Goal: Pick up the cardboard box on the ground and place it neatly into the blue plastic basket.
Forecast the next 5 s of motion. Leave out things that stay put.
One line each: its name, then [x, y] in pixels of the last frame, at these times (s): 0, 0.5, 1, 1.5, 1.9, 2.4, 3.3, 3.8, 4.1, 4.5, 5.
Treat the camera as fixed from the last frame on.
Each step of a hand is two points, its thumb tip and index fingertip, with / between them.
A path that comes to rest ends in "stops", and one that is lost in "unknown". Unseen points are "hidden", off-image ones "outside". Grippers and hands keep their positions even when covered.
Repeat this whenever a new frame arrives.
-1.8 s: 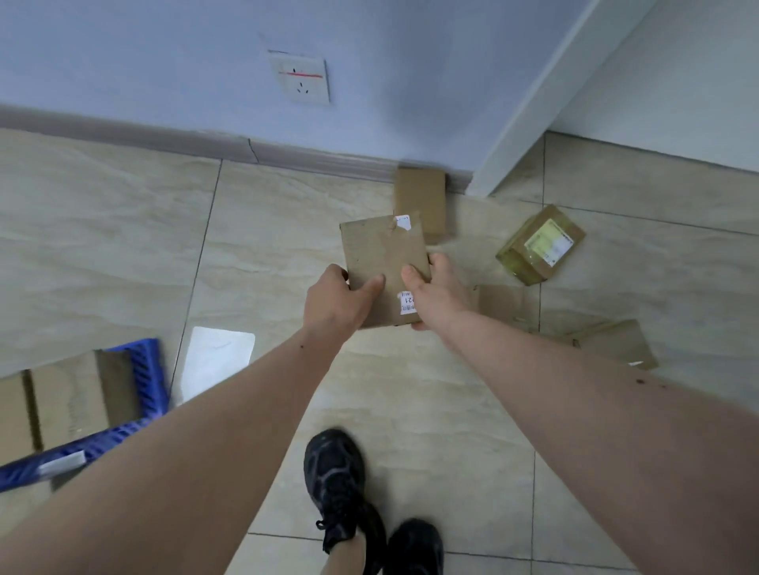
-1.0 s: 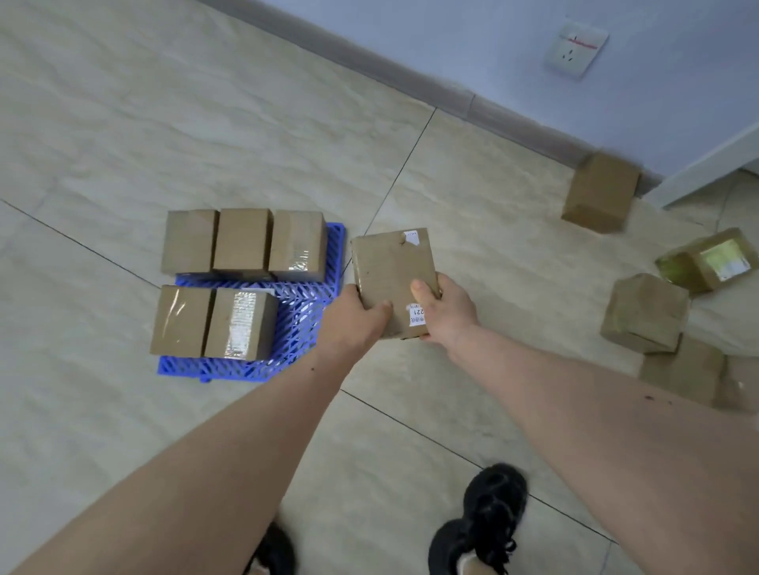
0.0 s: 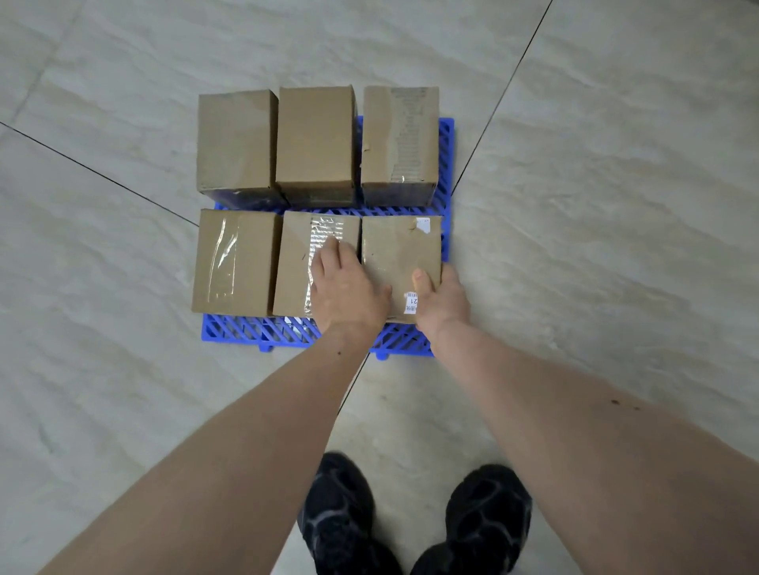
plain brown cardboard box: outside outside outside outside outside outside outside outside outside outside [410, 80]
left hand: [385, 283]/[347, 248] [408, 270]/[358, 224] outside/[672, 31] outside outside outside outside outside outside outside [365, 56]/[334, 89]
right hand: [419, 268]/[425, 267] [452, 257]/[474, 265] outside outside outside outside outside outside outside outside [448, 21]/[460, 108]

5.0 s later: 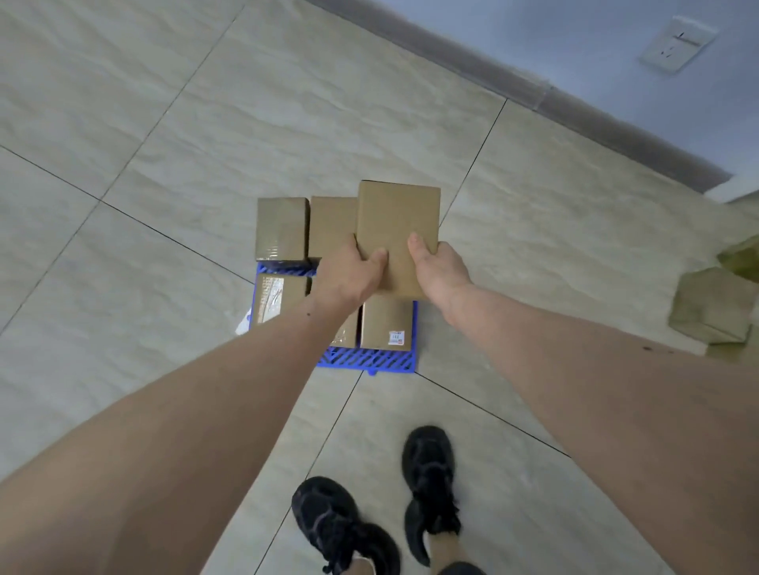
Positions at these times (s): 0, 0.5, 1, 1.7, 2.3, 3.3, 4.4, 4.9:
plain brown cardboard box: [398, 237] [310, 212] [285, 214] [287, 220] [275, 218] stops
worn taped cardboard box: [712, 305] [712, 305] [712, 305] [712, 305] [712, 305] [712, 305] [729, 306] [720, 300]
left hand: [382, 246]/[366, 246] [296, 221]/[279, 215] [269, 219]/[256, 214] [269, 223]/[247, 218] [281, 167]/[272, 162] [756, 226]/[718, 219] [736, 291]/[694, 282] [729, 286]/[703, 287]
right hand: [414, 232]/[421, 251] [314, 198]/[332, 215] [284, 207]/[300, 222] [286, 211]/[305, 224] [384, 201]/[387, 219] outside [758, 290]/[756, 303] [749, 284]/[732, 305]

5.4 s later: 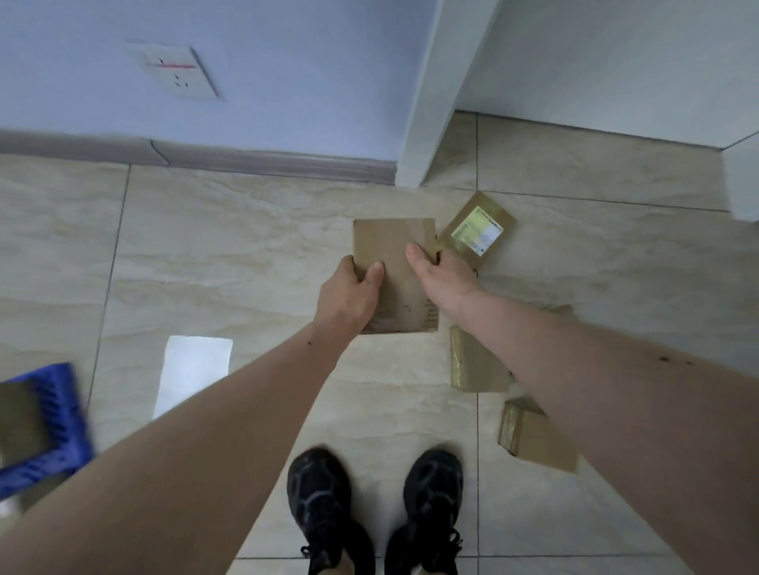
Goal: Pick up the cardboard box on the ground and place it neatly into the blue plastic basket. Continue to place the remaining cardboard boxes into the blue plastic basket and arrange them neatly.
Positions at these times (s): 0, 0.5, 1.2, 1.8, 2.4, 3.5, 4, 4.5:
worn taped cardboard box: [396, 274] [295, 327] outside outside outside outside outside outside
left hand: [377, 259]/[367, 267] [255, 327]/[252, 332] outside outside outside outside outside outside
right hand: [408, 242]/[426, 259] [292, 301]/[339, 299] outside outside outside outside outside outside

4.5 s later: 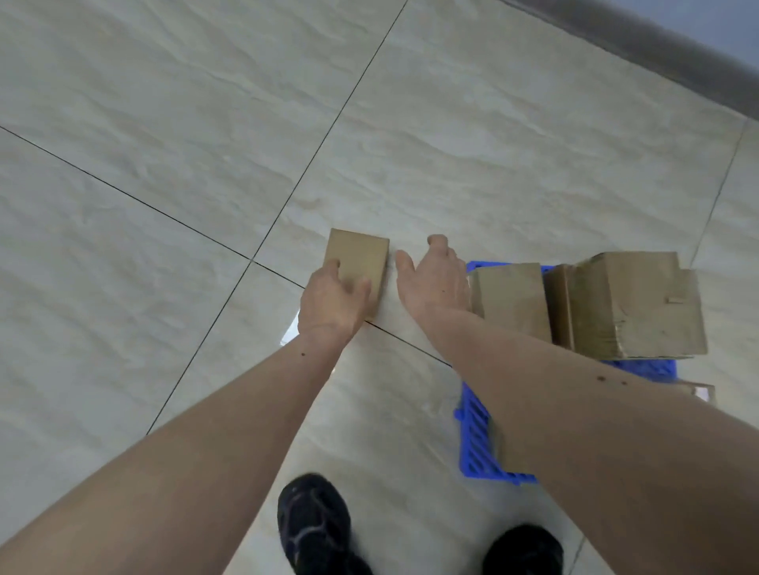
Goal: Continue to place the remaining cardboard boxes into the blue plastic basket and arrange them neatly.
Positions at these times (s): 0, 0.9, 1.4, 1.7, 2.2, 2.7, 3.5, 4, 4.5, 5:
plain brown cardboard box: [357, 268] [380, 263] [522, 280] [537, 292] [537, 292] [589, 299] [618, 307] stops
left hand: [362, 275]/[334, 257] [374, 268]/[351, 261] [541, 302]/[496, 278] [554, 313]/[510, 289] [557, 317]/[511, 295] [620, 291]/[562, 255] outside outside outside outside
right hand: [407, 249]/[431, 239] [396, 261]/[403, 266] [553, 281]/[555, 277] [565, 296]/[561, 293] [572, 295]/[568, 295] [667, 301]/[665, 292] outside outside outside outside

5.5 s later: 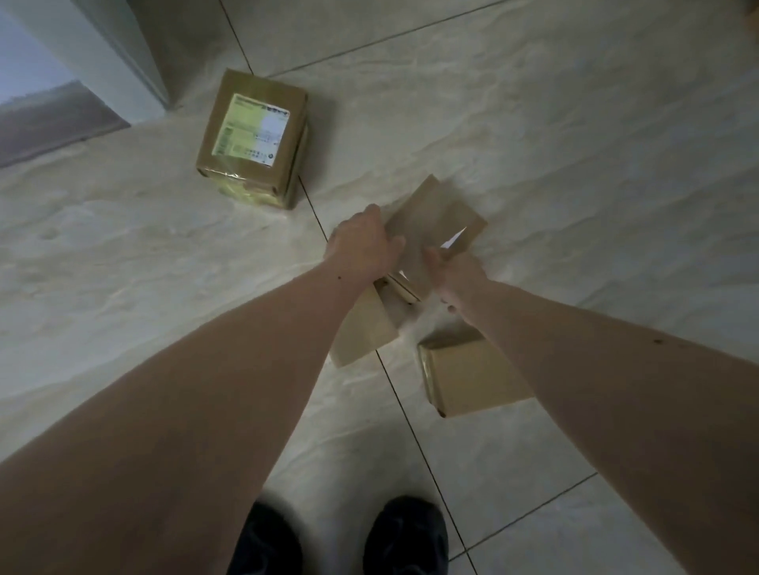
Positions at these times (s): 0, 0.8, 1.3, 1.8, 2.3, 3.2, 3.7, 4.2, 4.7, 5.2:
cardboard box with a torn white label sliver: [432, 235] [262, 109] hidden hidden hidden outside outside outside stops
left hand: [400, 234]/[376, 218] [205, 183]/[172, 152] unknown
right hand: [425, 249]/[431, 260] [266, 128]/[342, 157] unknown

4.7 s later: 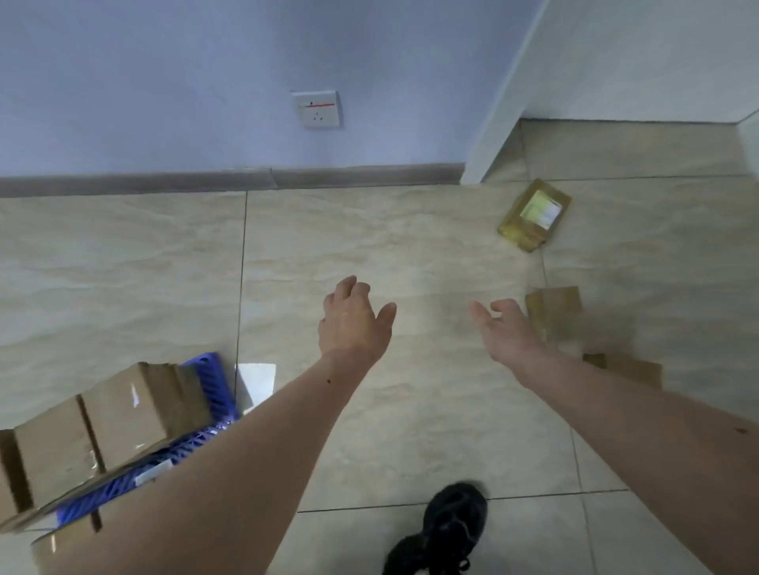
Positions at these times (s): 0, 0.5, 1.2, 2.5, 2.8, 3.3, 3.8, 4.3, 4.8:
cardboard box with a yellow-green shipping label: [535, 215] [535, 215] [535, 215] [567, 174] [523, 206] [372, 336] [210, 539] outside outside
left hand: [389, 300]/[365, 284] [512, 198]/[487, 188] [536, 205]/[512, 201] [559, 172]/[543, 175] [511, 208]/[494, 212] [354, 350]/[339, 354] [181, 569]/[174, 552] outside outside
right hand: [472, 298]/[490, 304] [590, 209]/[599, 227] [561, 216]/[571, 235] [587, 174]/[581, 191] [541, 203]/[538, 220] [391, 332]/[400, 337] [222, 538]/[252, 516] outside outside/[63, 571]

